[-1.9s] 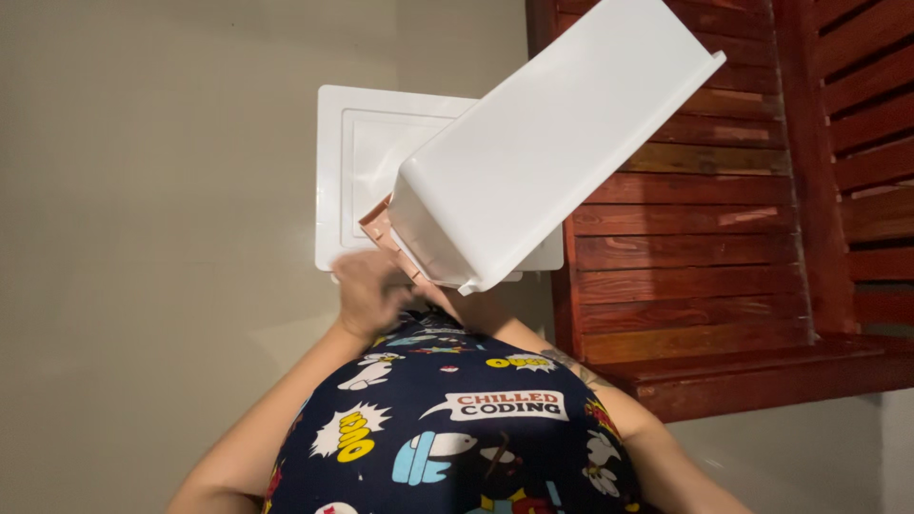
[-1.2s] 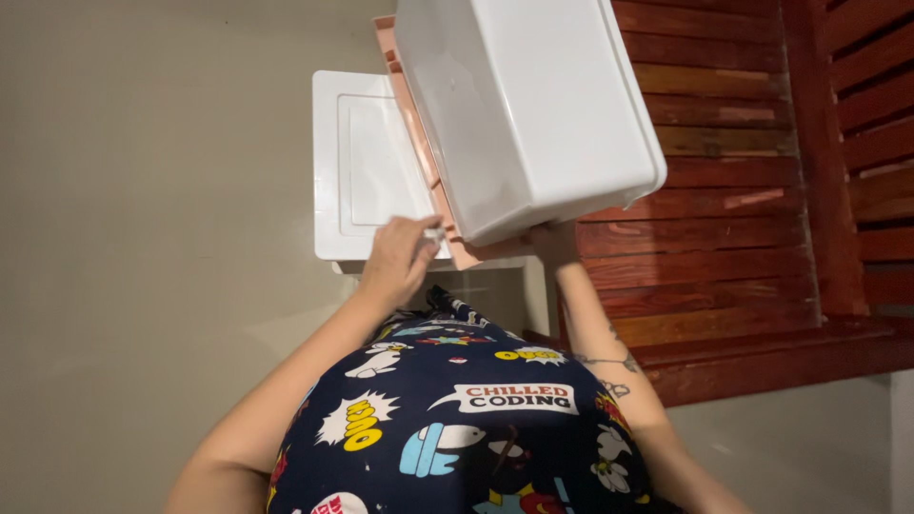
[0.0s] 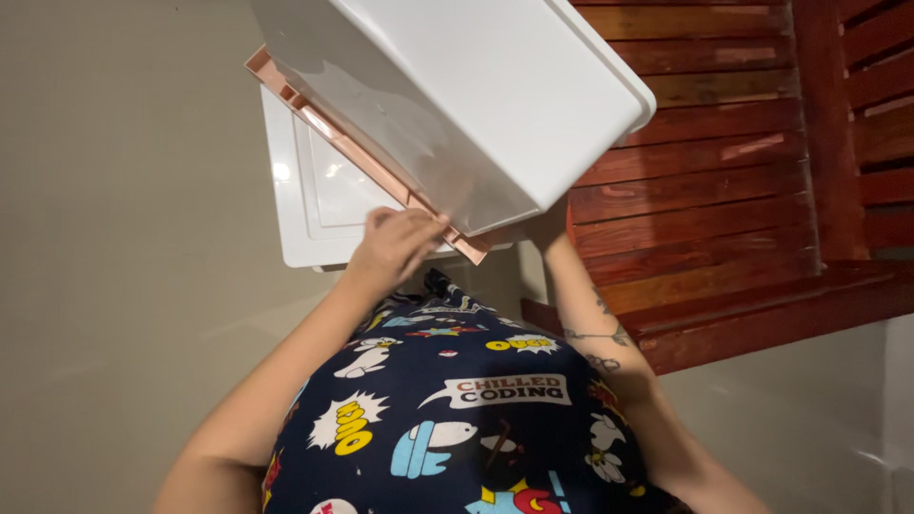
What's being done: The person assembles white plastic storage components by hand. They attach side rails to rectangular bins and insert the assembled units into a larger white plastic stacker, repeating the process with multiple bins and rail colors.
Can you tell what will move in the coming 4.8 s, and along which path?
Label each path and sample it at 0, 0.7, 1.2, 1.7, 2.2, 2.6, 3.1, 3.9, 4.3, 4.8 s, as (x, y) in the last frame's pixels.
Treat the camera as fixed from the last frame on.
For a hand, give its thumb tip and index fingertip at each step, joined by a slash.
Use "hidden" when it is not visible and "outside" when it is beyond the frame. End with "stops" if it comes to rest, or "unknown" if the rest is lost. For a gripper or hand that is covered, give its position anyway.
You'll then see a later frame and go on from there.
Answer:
white plastic drawer bin: (450, 100) (428, 122) (407, 113) (403, 114) (411, 94) (378, 99) (414, 84) (453, 87) (460, 113) (443, 110)
pink plastic drawer front panel: (364, 160) (353, 182) (337, 186) (344, 195) (369, 202) (357, 204) (379, 191) (413, 225) (432, 239) (415, 230)
left hand: (441, 250)/(445, 220) (447, 224)/(432, 227) (438, 216)/(419, 226) (449, 232)/(431, 229) (372, 205)/(302, 167) (378, 210)/(319, 157) (289, 159)/(241, 115) (269, 120)/(293, 113) (246, 167)/(265, 148) (299, 228)/(276, 201)
right hand: (512, 189)/(524, 166) (463, 239)/(472, 204) (464, 229)/(469, 205) (474, 236)/(471, 205) (488, 224)/(494, 194) (477, 230)/(483, 193) (473, 215)/(481, 183) (530, 213)/(536, 195) (545, 213)/(548, 207) (517, 213)/(523, 200)

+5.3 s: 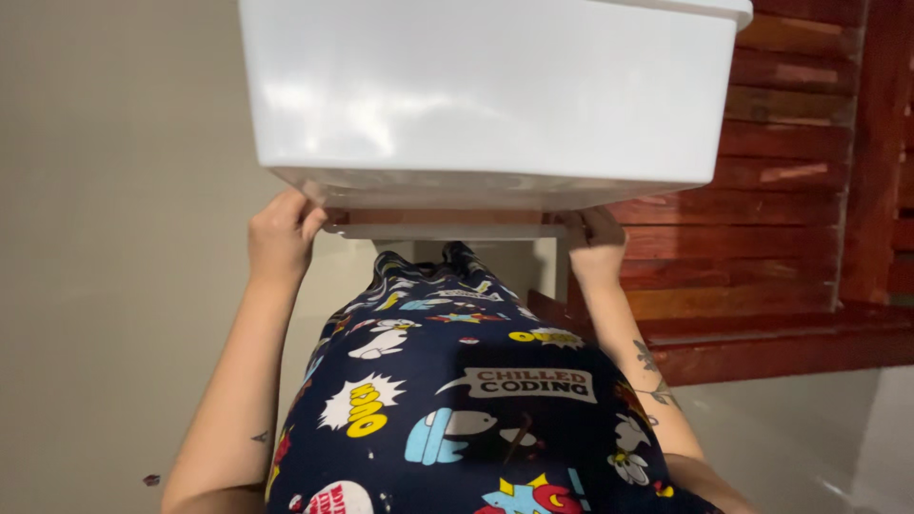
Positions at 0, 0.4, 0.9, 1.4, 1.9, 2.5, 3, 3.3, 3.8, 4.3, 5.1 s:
white plastic drawer bin: (486, 103) (458, 105) (465, 72) (469, 65) (455, 96) (510, 76) (505, 102) (520, 83) (512, 87) (504, 87) (480, 72)
pink plastic drawer front panel: (446, 218) (443, 216) (446, 212) (450, 219) (441, 241) (470, 243) (461, 249) (465, 241) (457, 255) (451, 255) (460, 234)
left hand: (327, 208)/(311, 203) (326, 203)/(316, 207) (348, 222)/(328, 183) (324, 218)/(318, 166) (312, 233)/(307, 209) (334, 219)/(335, 202) (343, 238)/(345, 213) (361, 238)/(335, 204) (356, 246)/(359, 230) (379, 259)/(324, 176) (346, 242)/(321, 161)
right hand: (574, 211)/(562, 210) (567, 204)/(555, 208) (581, 201)/(609, 178) (597, 201)/(605, 182) (544, 269)/(576, 230) (498, 124)/outside (351, 104)/outside (358, 93)/outside (351, 124)/outside (350, 131)/outside (550, 45)/outside

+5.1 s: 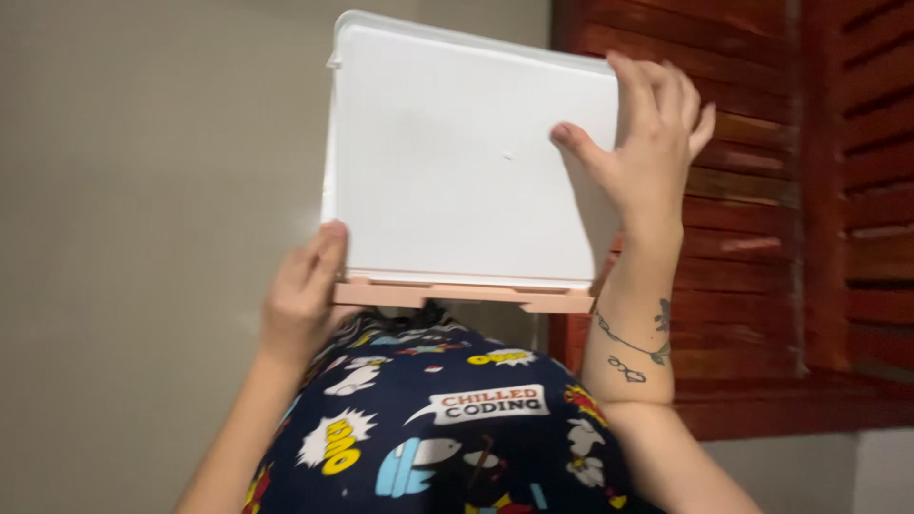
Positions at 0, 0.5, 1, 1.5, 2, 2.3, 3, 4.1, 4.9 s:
white plastic drawer bin: (483, 157) (465, 132) (417, 152) (411, 188) (383, 183) (377, 184) (385, 169) (410, 195) (259, 240)
pink plastic drawer front panel: (464, 294) (426, 253) (335, 235) (303, 236) (285, 233) (301, 221) (311, 213) (299, 284) (271, 340)
left hand: (357, 300)/(341, 228) (492, 260)/(508, 208) (464, 348)/(476, 268) (392, 372)/(425, 314) (412, 357)/(408, 331) (408, 356)/(406, 317) (436, 329)/(433, 276) (328, 355)/(365, 336) (150, 359)/(206, 315)
right hand: (542, 137)/(607, 58) (576, 82)/(613, 71) (572, 144)/(580, 123) (534, 203)/(548, 111) (488, 210)/(509, 110) (444, 252)/(488, 124) (441, 275)/(451, 146) (492, 288)/(554, 241) (375, 346)/(369, 307)

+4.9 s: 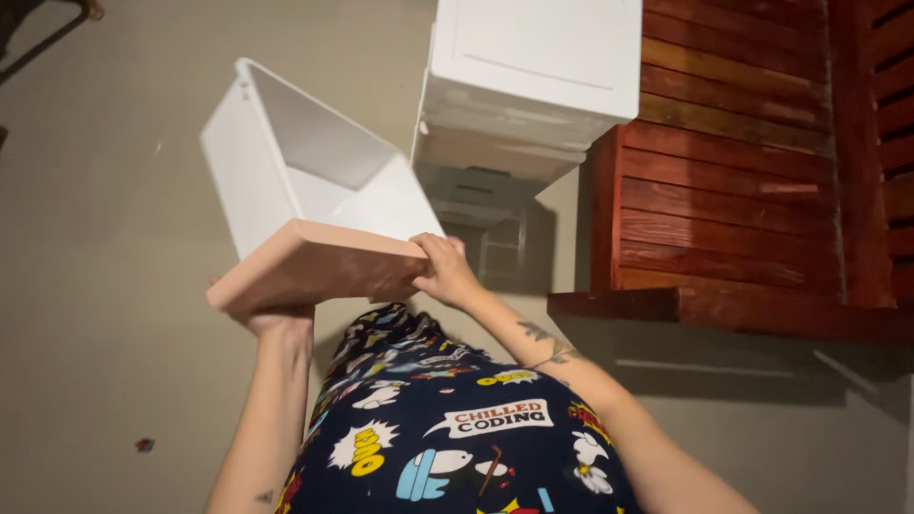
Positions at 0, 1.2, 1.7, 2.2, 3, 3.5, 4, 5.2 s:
white plastic drawer bin: (317, 174) (460, 206) (457, 195) (461, 203) (470, 222) (446, 237) hidden hidden
pink plastic drawer front panel: (326, 267) (455, 275) (463, 256) (466, 256) (472, 254) (448, 257) (449, 217) (466, 178)
left hand: (223, 275)/(268, 241) (376, 209)/(361, 147) (373, 199)/(359, 156) (371, 199)/(361, 152) (340, 206)/(346, 218) (302, 215)/(333, 226) (298, 191)/(349, 194) (477, 160)/(448, 102)
right hand: (416, 279)/(414, 242) (554, 237)/(574, 208) (550, 215)/(561, 185) (552, 215)/(562, 184) (569, 203)/(591, 187) (584, 207)/(574, 187) (585, 205)/(565, 188) (493, 153)/(515, 111)

